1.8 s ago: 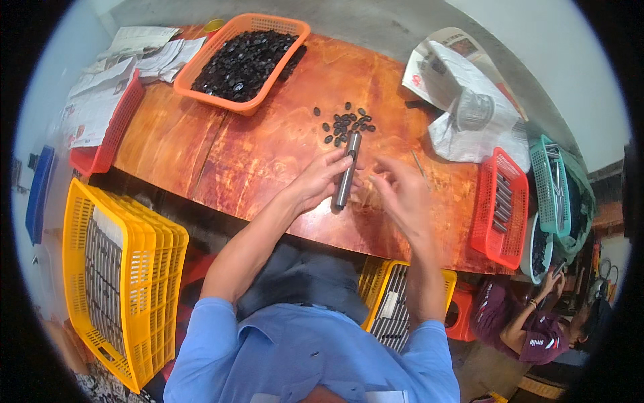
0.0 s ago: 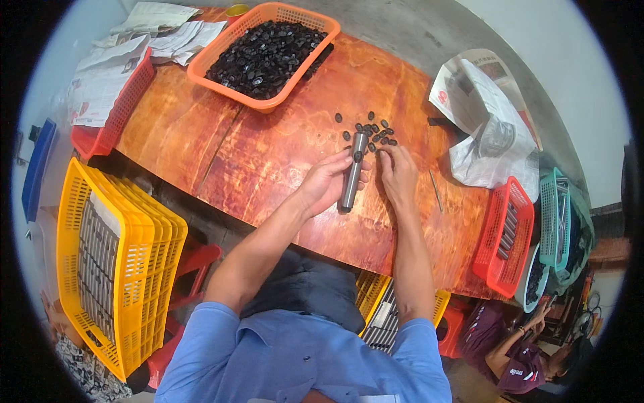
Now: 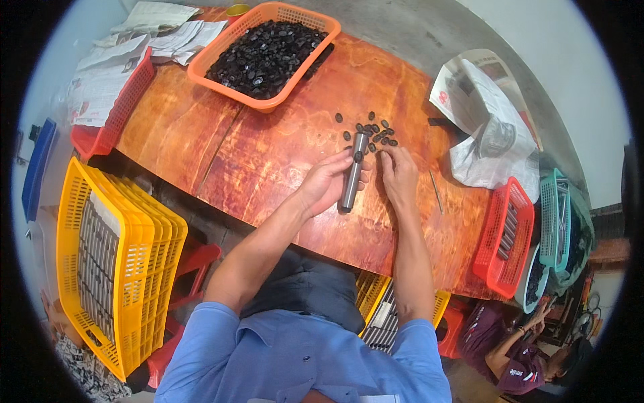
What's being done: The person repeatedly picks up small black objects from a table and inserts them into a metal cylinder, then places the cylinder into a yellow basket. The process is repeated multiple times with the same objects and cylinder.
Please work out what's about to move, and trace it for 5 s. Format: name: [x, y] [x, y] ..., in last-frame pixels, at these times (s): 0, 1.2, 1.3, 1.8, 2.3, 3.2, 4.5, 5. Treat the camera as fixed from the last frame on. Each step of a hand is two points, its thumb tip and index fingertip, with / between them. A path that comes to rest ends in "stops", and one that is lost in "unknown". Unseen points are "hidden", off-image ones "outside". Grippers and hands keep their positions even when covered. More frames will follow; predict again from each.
metal cylinder with oval hole: [353, 172] [352, 172] [352, 173] [353, 173] [353, 176] [348, 183] [348, 176] [370, 187]
small black oval button: hidden [374, 158] [374, 159] [375, 164] [361, 161] hidden hidden hidden
left hand: [349, 156]/[364, 151] [347, 155]/[361, 151] [348, 156]/[361, 151] [348, 157]/[362, 152] [353, 159]/[366, 152] [354, 161]/[367, 169] [353, 185]/[355, 165] [362, 195]/[372, 178]
right hand: [384, 154]/[384, 150] [375, 162]/[381, 154] [374, 165]/[378, 156] [377, 170]/[380, 160] [364, 169]/[369, 156] [374, 162]/[380, 144] [373, 162]/[367, 157] [386, 187]/[381, 179]

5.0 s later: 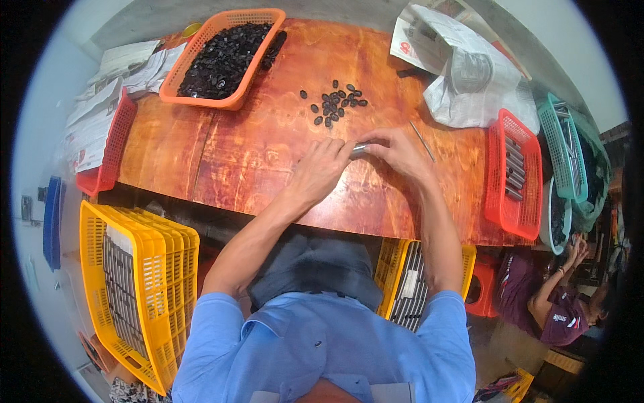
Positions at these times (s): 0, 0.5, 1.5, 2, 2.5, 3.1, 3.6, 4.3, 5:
metal cylinder with oval hole: [352, 152] [356, 160] [349, 164] [350, 163] [350, 166] [327, 153] [324, 149] [323, 147] [328, 148]
small black oval button: hidden hidden hidden hidden hidden [346, 150] [344, 145] [353, 136] [354, 133]
left hand: [346, 162]/[351, 143] [351, 169]/[353, 151] [348, 174]/[350, 154] [350, 170]/[351, 152] [348, 176]/[350, 159] [330, 138]/[340, 142] [316, 133]/[332, 133] [312, 132]/[331, 127] [319, 135]/[333, 126]
right hand: [367, 148]/[361, 142] [370, 161]/[367, 151] [354, 130]/[363, 122] [355, 123]/[365, 124] [357, 130]/[365, 129] [380, 116]/[378, 129] [348, 150]/[348, 145] [358, 142]/[354, 128] [357, 142]/[358, 130]

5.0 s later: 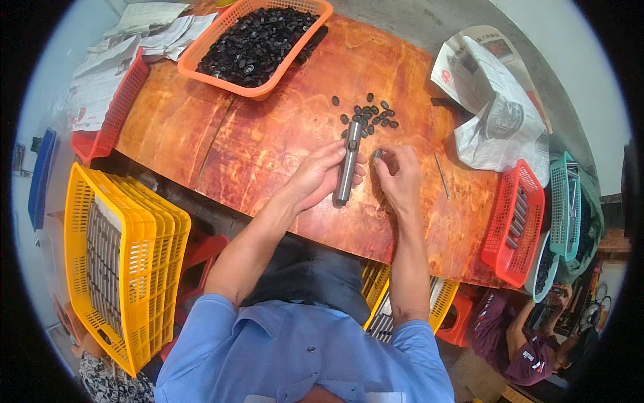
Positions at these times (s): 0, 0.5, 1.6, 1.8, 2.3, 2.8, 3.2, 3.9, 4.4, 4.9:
metal cylinder with oval hole: [349, 163] [353, 169] [349, 178] [348, 178] [359, 162] [369, 171] [372, 179] [366, 181] [362, 181] [360, 181]
small black oval button: [378, 153] [363, 153] hidden hidden hidden hidden hidden hidden hidden hidden
left hand: [343, 147]/[358, 141] [351, 152]/[364, 141] [363, 158]/[363, 173] [360, 162]/[362, 172] [359, 172]/[365, 151] [361, 179]/[372, 161] [364, 187]/[371, 171] [360, 185]/[366, 172] stops
right hand: [378, 162]/[383, 150] [364, 164]/[368, 149] [373, 148]/[371, 141] [373, 148]/[371, 140] [381, 149]/[374, 144] [388, 172]/[381, 162] [386, 185]/[384, 176] [372, 137]/[377, 143] stops

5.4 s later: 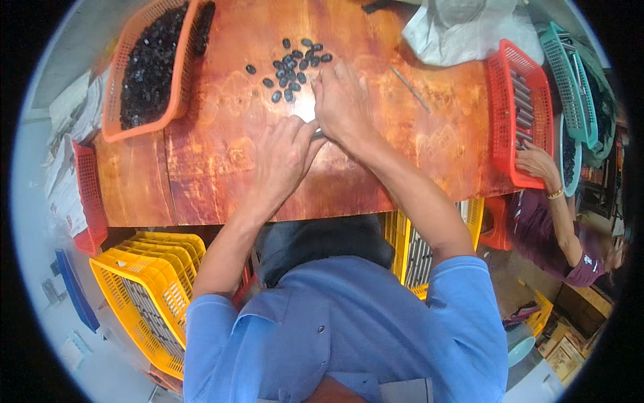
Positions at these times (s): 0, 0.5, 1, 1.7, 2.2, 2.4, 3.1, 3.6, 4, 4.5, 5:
metal cylinder with oval hole: [317, 133] [292, 109] [278, 122] [279, 121] [282, 120] [283, 120] [287, 122] [292, 123] [284, 130] [290, 135] [293, 137]
small black oval button: hidden [309, 118] [308, 117] [301, 99] [300, 100] [302, 101] [308, 90] [289, 106] hidden hidden hidden
left hand: [323, 144]/[316, 126] [300, 109]/[291, 96] [265, 108]/[284, 103] [265, 110]/[280, 101] [269, 111]/[282, 97] [268, 111]/[283, 95] [274, 113]/[284, 93] [282, 113]/[288, 89] [277, 107]/[289, 98] [289, 104]/[302, 121] [297, 115]/[309, 122]
right hand: [315, 85]/[323, 77] [343, 56]/[335, 75] [316, 119]/[313, 106] [311, 98]/[309, 88] [306, 104]/[305, 96] [309, 106]/[307, 96] [312, 100]/[313, 85] [298, 115]/[296, 100] [290, 119]/[283, 107] [297, 97]/[292, 87] [300, 93]/[296, 85]

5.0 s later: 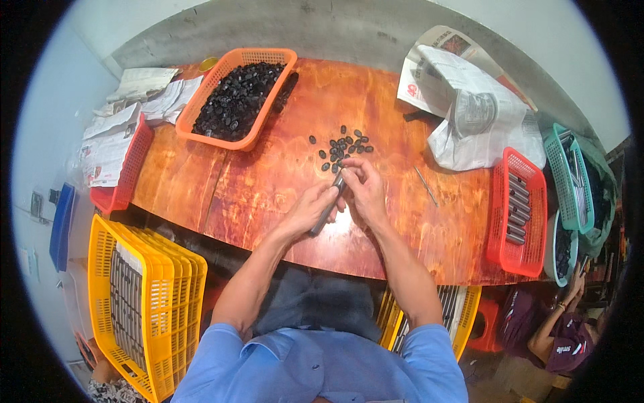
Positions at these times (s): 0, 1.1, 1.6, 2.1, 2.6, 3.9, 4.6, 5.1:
metal cylinder with oval hole: [328, 204] [354, 202] [353, 204] [351, 210] [352, 206] [352, 203] [303, 234] [110, 258]
left hand: [337, 187]/[343, 196] [353, 212]/[354, 194] [354, 211]/[353, 197] [351, 218]/[349, 205] [353, 212]/[352, 199] [354, 209]/[353, 193] [310, 235]/[312, 223] [120, 263]/[110, 249]
right hand: [344, 171]/[342, 164] [372, 202]/[370, 195] [351, 164]/[360, 166] [356, 170]/[363, 168] [358, 170]/[364, 165] [365, 162]/[368, 167] [390, 146]/[387, 158] [391, 149]/[393, 162]

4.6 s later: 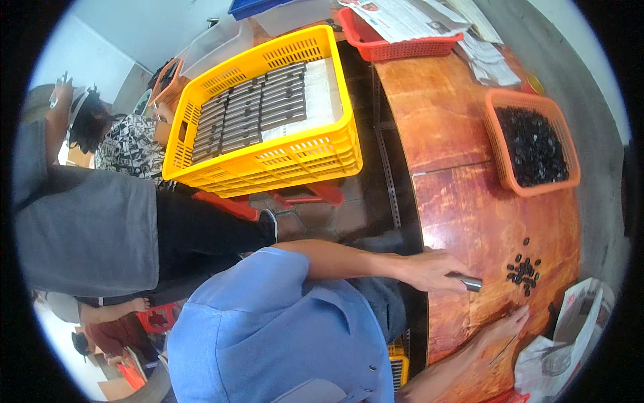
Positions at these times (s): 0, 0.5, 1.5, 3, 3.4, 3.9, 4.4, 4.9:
metal cylinder with oval hole: [455, 279] [327, 77] [293, 126] [284, 123] [284, 121] hidden hidden hidden
left hand: [460, 290]/[464, 282] [334, 94]/[336, 73] [294, 134]/[294, 122] [290, 151]/[288, 150] [287, 150]/[287, 148] [281, 150]/[279, 145] [335, 103]/[342, 95] [480, 269]/[482, 267]
right hand: [529, 306]/[518, 305] [526, 307]/[514, 311] [524, 303]/[514, 307] [522, 301]/[513, 307] [520, 301]/[512, 306] [512, 301]/[507, 304] [511, 298]/[505, 301] [513, 292]/[511, 292]

